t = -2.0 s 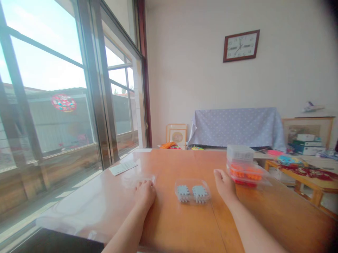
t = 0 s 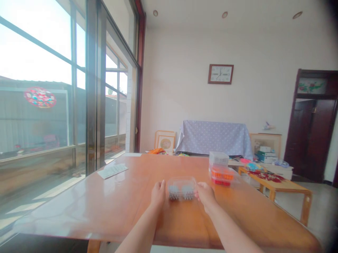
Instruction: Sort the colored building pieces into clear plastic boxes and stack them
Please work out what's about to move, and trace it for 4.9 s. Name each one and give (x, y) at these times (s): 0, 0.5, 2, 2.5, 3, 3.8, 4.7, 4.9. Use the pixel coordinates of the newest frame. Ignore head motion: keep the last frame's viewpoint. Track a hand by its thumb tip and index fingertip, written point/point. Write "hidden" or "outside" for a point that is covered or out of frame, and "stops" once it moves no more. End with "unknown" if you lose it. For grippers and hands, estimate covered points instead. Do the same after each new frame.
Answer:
clear plastic lid: (182, 186) (181, 186) (180, 185) (184, 183) (196, 182) (221, 160) (214, 156) (199, 157)
clear box of gray gear pieces: (182, 192) (181, 192) (180, 190) (184, 188) (196, 187) (221, 164) (213, 160) (199, 161)
left hand: (164, 181)/(165, 187) (168, 183)/(168, 188) (168, 180)/(169, 179) (174, 180)/(172, 178) (177, 181)/(175, 180) (174, 182)/(173, 182) stops
right hand: (195, 184)/(196, 185) (194, 186)/(194, 187) (194, 187)/(189, 180) (191, 199)/(188, 189) (203, 192)/(200, 190) (227, 164)/(226, 163) (218, 163)/(217, 160) (204, 164)/(203, 161)

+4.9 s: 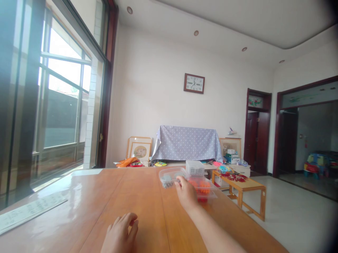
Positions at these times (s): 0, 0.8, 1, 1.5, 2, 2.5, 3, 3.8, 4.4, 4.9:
clear plastic lid: (173, 174) (169, 182) (169, 175) (171, 174) (171, 181) (171, 180) (171, 180) hidden hidden hidden
clear box of gray gear pieces: (173, 179) (169, 187) (169, 179) (171, 179) (171, 186) stops
clear box of orange pieces: (201, 187) (201, 187) (201, 187) (201, 187) (201, 187) (201, 184) (197, 185) (169, 176) (168, 178) (166, 179)
right hand: (179, 183)/(177, 179) (172, 190)/(172, 187) (173, 184)/(172, 180) (174, 182)/(173, 179) (173, 190)/(175, 182) (192, 184)/(190, 179) (201, 191)/(200, 190) (172, 180)/(172, 179) (173, 187)/(172, 184) (200, 202)/(198, 195)

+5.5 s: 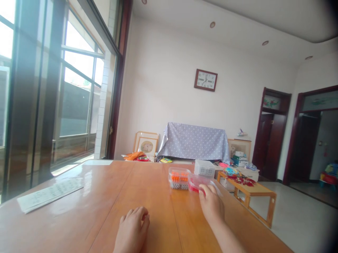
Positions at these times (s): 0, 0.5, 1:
clear box of red pieces: (202, 185) (179, 168) (175, 168)
right hand: (203, 191)/(200, 187) (183, 173)/(181, 169) (180, 171)/(179, 166)

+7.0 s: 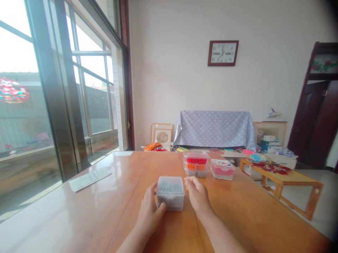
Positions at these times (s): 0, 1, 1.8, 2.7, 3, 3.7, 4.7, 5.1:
translucent hinged box: (171, 193) (168, 186) (169, 187) (169, 189) (167, 190) (164, 197) (162, 196) (157, 182)
bunch of gray square building pieces: hidden hidden hidden hidden hidden (165, 190) (161, 192) (158, 182)
left hand: (160, 203)/(159, 185) (162, 197)/(163, 185) (162, 201)/(164, 185) (165, 200)/(165, 186) (163, 196)/(162, 186) (157, 188)/(153, 184) (150, 178)/(149, 185) (147, 170)/(149, 174)
right hand: (187, 180)/(184, 182) (176, 189)/(174, 193) (178, 191)/(176, 192) (175, 193)/(176, 196) (175, 194)/(176, 193) (167, 198)/(166, 193) (170, 197)/(167, 197) (169, 197)/(169, 187)

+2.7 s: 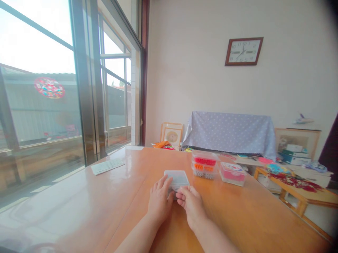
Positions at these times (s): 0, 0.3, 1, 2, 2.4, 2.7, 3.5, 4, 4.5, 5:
translucent hinged box: (176, 183) (174, 183) (171, 188) (169, 188) (166, 174) (170, 175) (174, 176) (177, 174) (177, 178) (176, 177)
bunch of gray square building pieces: hidden hidden (172, 183) (168, 184) (166, 175) (170, 176) (167, 194) (167, 195) (167, 196) (166, 198)
left hand: (171, 192)/(172, 179) (169, 188)/(170, 179) (165, 179)/(162, 176) (159, 170)/(158, 176) (157, 162)/(158, 167) (162, 164)/(163, 169) (169, 175)/(169, 172) (173, 179)/(173, 177) (174, 183)/(171, 181) (174, 181)/(172, 178)
right hand: (181, 187)/(182, 190) (181, 187)/(182, 187) (173, 190)/(173, 186) (176, 190)/(173, 190) (176, 189)/(176, 181) (177, 188)/(174, 185) (183, 184)/(180, 181) (186, 181)/(184, 178) (185, 183)/(183, 184) (186, 180)/(182, 177)

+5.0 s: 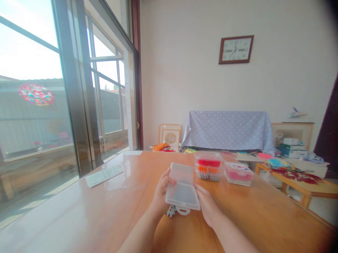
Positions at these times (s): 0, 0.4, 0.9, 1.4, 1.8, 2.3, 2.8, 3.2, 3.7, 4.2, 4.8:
translucent hinged box: (182, 185) (172, 175) (163, 171) (152, 171) (147, 172) (141, 176) stops
bunch of gray square building pieces: (173, 209) (178, 206) (179, 205) (175, 206) (177, 204) (179, 203) (179, 204) (183, 202) stops
left hand: (179, 189)/(177, 186) (168, 180)/(168, 176) (156, 176)/(153, 172) (143, 173)/(143, 175) (138, 174)/(139, 177) (131, 175)/(134, 178) (133, 177)/(132, 180) (184, 208)/(179, 186) (171, 187)/(172, 187) (171, 189)/(170, 182) (172, 188)/(171, 180)
right hand: (192, 187)/(187, 184) (191, 189)/(189, 183) (189, 192)/(189, 184) (174, 214)/(173, 194) (184, 204)/(181, 196) (193, 198)/(193, 194) (195, 200)/(193, 193) (191, 197)/(193, 190) (196, 202)/(193, 192) (198, 199)/(194, 189) (196, 193)/(193, 187)

